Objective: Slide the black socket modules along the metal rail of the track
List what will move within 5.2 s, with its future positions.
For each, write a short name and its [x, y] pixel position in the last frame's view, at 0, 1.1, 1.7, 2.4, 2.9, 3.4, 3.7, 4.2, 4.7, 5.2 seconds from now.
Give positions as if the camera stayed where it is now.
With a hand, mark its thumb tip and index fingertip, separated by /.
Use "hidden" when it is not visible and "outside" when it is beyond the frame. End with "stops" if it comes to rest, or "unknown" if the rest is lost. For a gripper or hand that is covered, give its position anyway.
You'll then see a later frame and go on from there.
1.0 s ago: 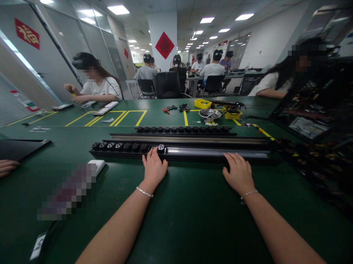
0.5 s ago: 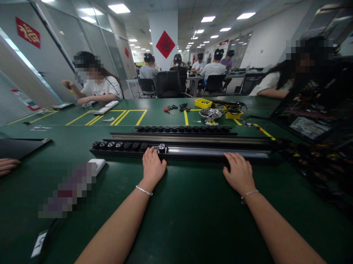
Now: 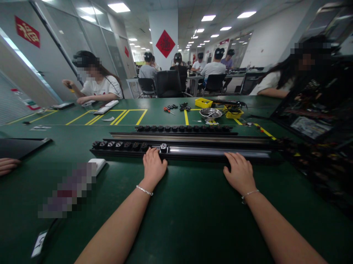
black socket module: [164, 148] [167, 148] [169, 149] [171, 149] [173, 148] [172, 149] [173, 148] [176, 149] stops
left hand: [163, 160]/[159, 149] [163, 160]/[162, 151] [163, 159]/[164, 150] [164, 160]/[165, 150] [165, 160]/[167, 150] [168, 161]/[168, 151] [168, 161]/[168, 150] [169, 161]/[171, 150] [170, 161]/[172, 151] [170, 162]/[173, 152]

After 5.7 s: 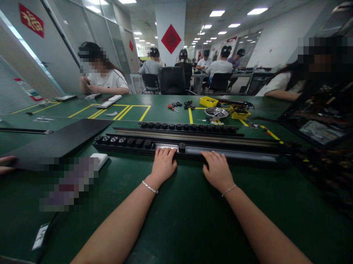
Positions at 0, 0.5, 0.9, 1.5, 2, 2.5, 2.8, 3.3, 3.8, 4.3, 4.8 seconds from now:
black socket module: [182, 147] [182, 147] [184, 148] [184, 147] [186, 148] [186, 148] [187, 148] [188, 148] [189, 148] stops
right hand: [206, 164]/[201, 153] [191, 161]/[185, 153] [191, 161]/[186, 153] [192, 161]/[186, 152] [193, 161]/[188, 152] [195, 161]/[189, 153] [196, 161]/[190, 153] [197, 161]/[191, 153] [198, 161]/[191, 153] stops

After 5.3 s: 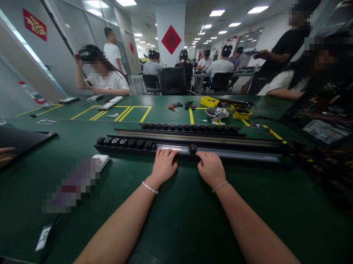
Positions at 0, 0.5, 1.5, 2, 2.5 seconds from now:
black socket module: [193, 149] [194, 149] [198, 150] [200, 150] [202, 150]
right hand: [201, 161]/[195, 155] [203, 161]/[197, 155] [207, 160]/[201, 156] [209, 160]/[203, 156] [211, 160]/[205, 157]

